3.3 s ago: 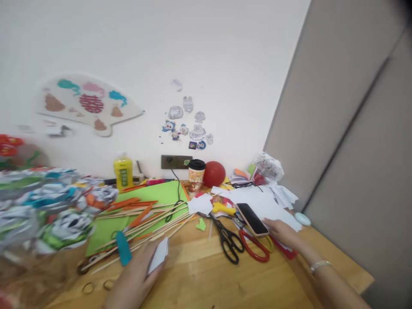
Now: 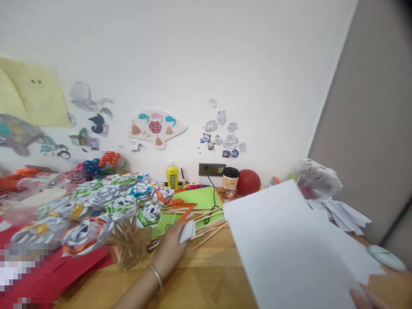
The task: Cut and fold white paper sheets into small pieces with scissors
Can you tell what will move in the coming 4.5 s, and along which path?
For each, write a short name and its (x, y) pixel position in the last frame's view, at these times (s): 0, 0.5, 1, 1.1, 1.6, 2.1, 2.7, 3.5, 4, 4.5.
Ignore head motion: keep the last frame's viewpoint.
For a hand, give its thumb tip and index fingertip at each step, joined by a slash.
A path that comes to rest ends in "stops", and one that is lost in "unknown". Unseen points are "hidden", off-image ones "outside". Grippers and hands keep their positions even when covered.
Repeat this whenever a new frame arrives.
small stack of white paper pieces: (187, 232) (186, 218) (184, 222) (185, 222) (178, 226) (169, 230) stops
large white paper sheets: hidden hidden (226, 283) (225, 284) (247, 287) (246, 233) (237, 240) (225, 241) (232, 243) (228, 244)
left hand: (190, 235)/(192, 227) (188, 218)/(186, 211) (190, 224)/(181, 206) (192, 224)/(185, 207) (209, 218)/(209, 221) (211, 238)/(213, 235) (216, 259)/(216, 255) (207, 269)/(206, 262) (205, 264)/(200, 258) (196, 258)/(186, 241)

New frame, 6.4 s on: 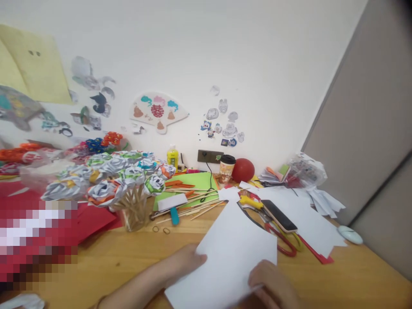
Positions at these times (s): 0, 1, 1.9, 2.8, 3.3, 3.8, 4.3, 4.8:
large white paper sheets: (229, 257) (224, 243) (220, 243) (221, 240) (223, 245) (228, 268) (227, 273) (227, 266)
left hand: (209, 257)/(211, 257) (219, 297)/(209, 265) outside/(193, 273) (192, 296)/(194, 273) (172, 266)/(184, 257) (176, 250)/(183, 245) (180, 251)/(188, 244) (178, 248)/(186, 241)

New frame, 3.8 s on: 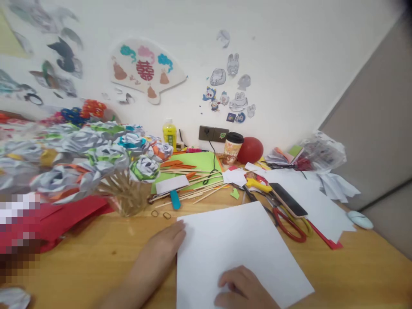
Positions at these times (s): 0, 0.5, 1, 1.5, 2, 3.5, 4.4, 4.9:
large white paper sheets: (235, 256) (235, 263) (235, 255) (236, 255) (236, 265) (234, 241) (233, 238) (231, 238)
left hand: (177, 238)/(185, 231) (182, 238)/(190, 230) (180, 235)/(188, 227) (180, 235)/(189, 227) (191, 261)/(201, 247) outside/(219, 267) (215, 291)/(220, 267) (213, 290)/(219, 266)

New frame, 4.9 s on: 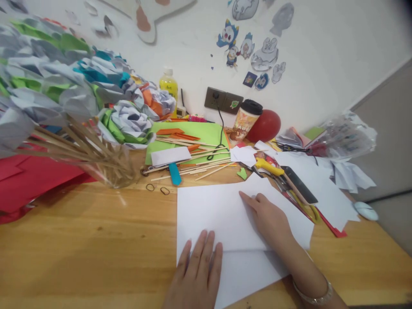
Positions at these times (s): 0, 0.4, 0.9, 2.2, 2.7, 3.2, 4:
large white paper sheets: (235, 219) (235, 219) (240, 216) (238, 217) (230, 209) (231, 185) (222, 167)
black scissors: (265, 179) (265, 179) (265, 179) (265, 179) (265, 179) (275, 185) (286, 209)
left hand: (214, 270)/(221, 246) (225, 300)/(220, 246) (220, 298)/(221, 246) unknown
right hand: (255, 205)/(242, 193) (255, 203)/(243, 191) (222, 211)/(216, 203) (281, 249)/(268, 240) (236, 245)/(229, 236) (278, 192)/(275, 189) (290, 224)/(284, 214)

